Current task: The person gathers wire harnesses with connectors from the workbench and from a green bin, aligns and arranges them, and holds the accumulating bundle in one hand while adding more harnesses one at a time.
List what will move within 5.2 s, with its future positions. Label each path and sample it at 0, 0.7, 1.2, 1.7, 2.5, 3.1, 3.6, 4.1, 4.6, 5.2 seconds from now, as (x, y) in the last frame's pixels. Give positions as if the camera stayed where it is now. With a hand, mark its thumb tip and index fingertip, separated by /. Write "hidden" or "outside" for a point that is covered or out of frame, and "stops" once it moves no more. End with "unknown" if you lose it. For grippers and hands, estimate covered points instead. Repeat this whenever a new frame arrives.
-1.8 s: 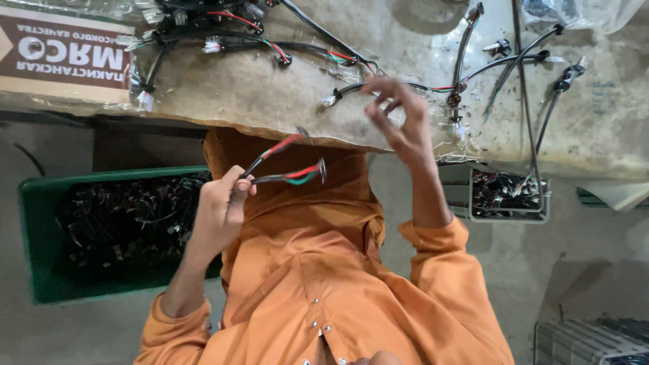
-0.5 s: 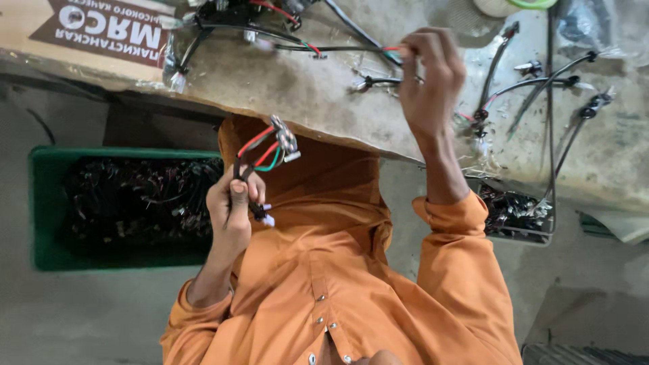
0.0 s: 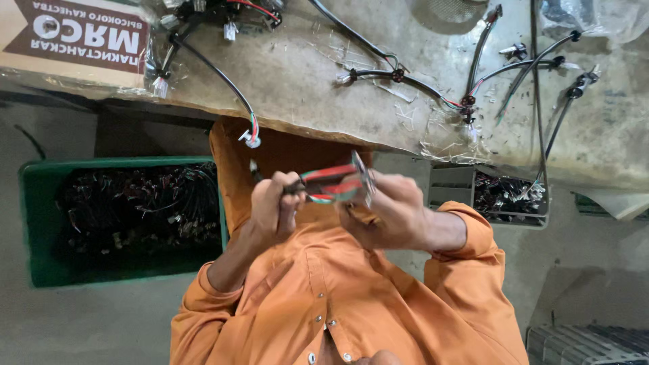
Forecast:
bundle of wire harnesses: (304, 185) (191, 80) (205, 77) (272, 150) (292, 151) (206, 154) (177, 162) (283, 166) (289, 184) (265, 184)
black wire harness: (221, 77) (221, 77) (238, 122) (205, 149) hidden hidden hidden hidden hidden hidden
black wire harness: (414, 83) (414, 83) (414, 83) (414, 83) (414, 83) (414, 83) (387, 96) (310, 185) (311, 202) (302, 202)
left hand: (300, 187)/(298, 186) (163, 39)/(187, 54) (192, 55)/(214, 78) (262, 161)/(262, 154) (271, 170)/(268, 163) (206, 175)/(224, 175) (182, 184)/(203, 183) (275, 180)/(277, 184) (280, 205)/(287, 204) (255, 209)/(260, 206)
right hand: (340, 206)/(341, 199) (251, 169)/(256, 133) (265, 130)/(251, 133) (293, 176)/(287, 172) (305, 159)/(315, 139) (406, 95)/(421, 70) (401, 101)/(412, 94) (347, 196)/(345, 183) (349, 212)/(347, 196) (365, 198)/(362, 174)

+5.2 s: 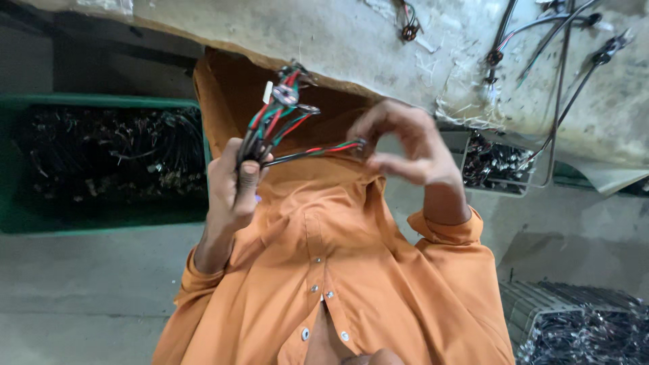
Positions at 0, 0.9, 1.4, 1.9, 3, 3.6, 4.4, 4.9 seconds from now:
bundle of wire harnesses: (264, 132) (283, 151) (246, 141) (202, 125) (270, 166) (274, 164) (266, 129) (226, 122)
black wire harness: (408, 18) (303, 180) (281, 167) hidden hidden hidden hidden hidden
black wire harness: hidden hidden hidden outside (311, 174) (331, 177) hidden hidden
left hand: (254, 159)/(258, 156) (280, 168)/(275, 162) (254, 163)/(254, 154) (213, 146)/(225, 143) (280, 184)/(265, 166) (283, 182)/(267, 177) (278, 147)/(275, 154) (246, 140)/(249, 147)
right hand: (375, 154)/(374, 127) (337, 205)/(331, 190) (336, 158)/(338, 142) outside (338, 176)/(339, 149) (344, 177)/(363, 169) outside outside

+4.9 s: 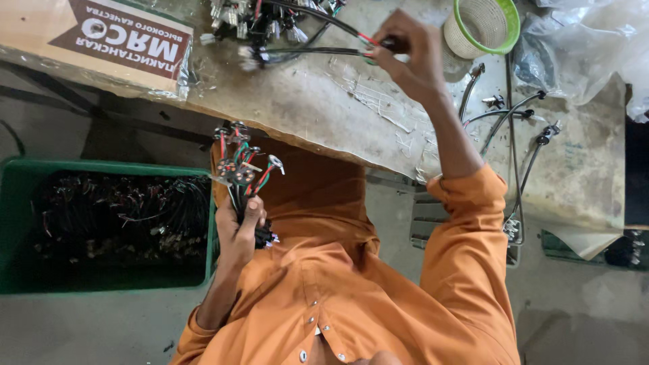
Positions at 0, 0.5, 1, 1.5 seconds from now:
bundle of wire harnesses: (241, 185) (244, 182) (294, 202) (301, 191)
black wire harness: (327, 18) (361, 67) (326, 221) (315, 225)
left hand: (256, 199)/(258, 206) (260, 197)/(263, 201) (281, 189)/(293, 192) (300, 211)/(296, 208)
right hand: (378, 48)/(382, 40) (413, 67)/(427, 54) (358, 230)/(351, 227) (354, 225)/(356, 216)

